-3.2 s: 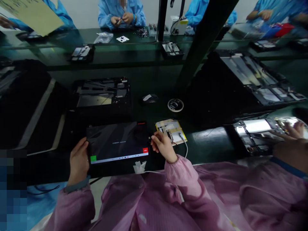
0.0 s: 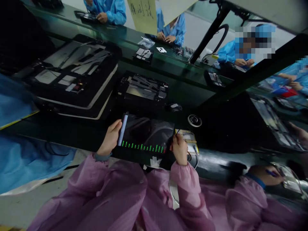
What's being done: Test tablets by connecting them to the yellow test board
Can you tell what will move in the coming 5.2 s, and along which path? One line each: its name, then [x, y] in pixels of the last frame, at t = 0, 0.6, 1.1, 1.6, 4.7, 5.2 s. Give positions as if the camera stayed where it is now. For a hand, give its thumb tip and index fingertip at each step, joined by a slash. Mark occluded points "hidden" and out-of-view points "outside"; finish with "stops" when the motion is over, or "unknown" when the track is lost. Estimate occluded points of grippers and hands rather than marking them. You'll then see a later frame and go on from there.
black tablet: hidden [145, 134] [144, 135] [144, 135] [133, 136] [139, 137]
black cable: [178, 132] hidden hidden hidden [172, 146] [205, 165]
right hand: [174, 136]/[173, 140] [173, 140]/[175, 134] [158, 154]/[158, 145] [173, 137]/[171, 139] [189, 140]/[185, 136] [196, 162]/[191, 158]

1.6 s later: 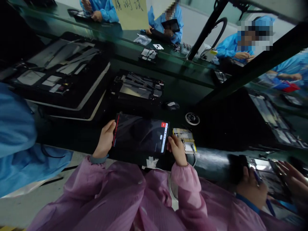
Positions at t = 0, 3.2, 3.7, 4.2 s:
black tablet: [141, 134] [131, 136] [136, 137] [134, 133]
black cable: hidden [169, 145] [203, 163] [203, 163]
left hand: [115, 122]/[118, 120] [113, 124]/[116, 123] [136, 129]/[134, 121] [182, 156]/[183, 158]
right hand: [170, 136]/[168, 138] [187, 139]/[182, 134] [193, 162]/[189, 158] [186, 157]/[183, 158]

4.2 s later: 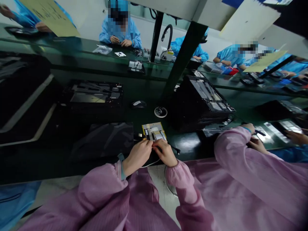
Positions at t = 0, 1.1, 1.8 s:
black tablet: [103, 141] [103, 141] [114, 139]
yellow test board: [154, 133] [152, 132] [145, 131]
left hand: [150, 147]/[152, 148] [140, 135]/[142, 134] [84, 139]/[85, 134]
right hand: [153, 147]/[151, 148] [147, 136]/[147, 135] [130, 133]/[130, 127]

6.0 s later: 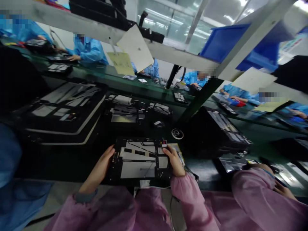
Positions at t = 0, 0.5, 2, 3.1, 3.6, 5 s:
black tablet: [141, 161] [135, 161] [139, 161] [130, 160] stops
left hand: [114, 146]/[117, 143] [129, 162]/[131, 151] [117, 151]/[119, 146] [172, 161]/[173, 161] [161, 154]/[161, 156] [162, 155]/[163, 156]
right hand: [164, 146]/[162, 143] [141, 162]/[136, 157] [163, 148]/[160, 147] [174, 159]/[172, 158] [178, 153]/[175, 153] [169, 157]/[166, 156]

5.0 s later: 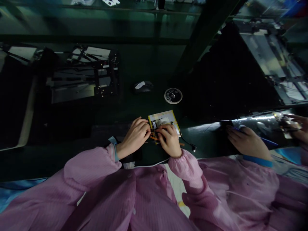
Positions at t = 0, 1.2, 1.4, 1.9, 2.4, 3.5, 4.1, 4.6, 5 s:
left hand: [150, 131]/[150, 132] [150, 143]/[152, 137] [155, 150]/[157, 144] [159, 155]/[162, 156] [149, 148]/[148, 149] stops
right hand: [159, 133]/[155, 131] [187, 142]/[183, 135] [179, 149]/[177, 143] [164, 150]/[159, 150] [154, 147]/[148, 147] stops

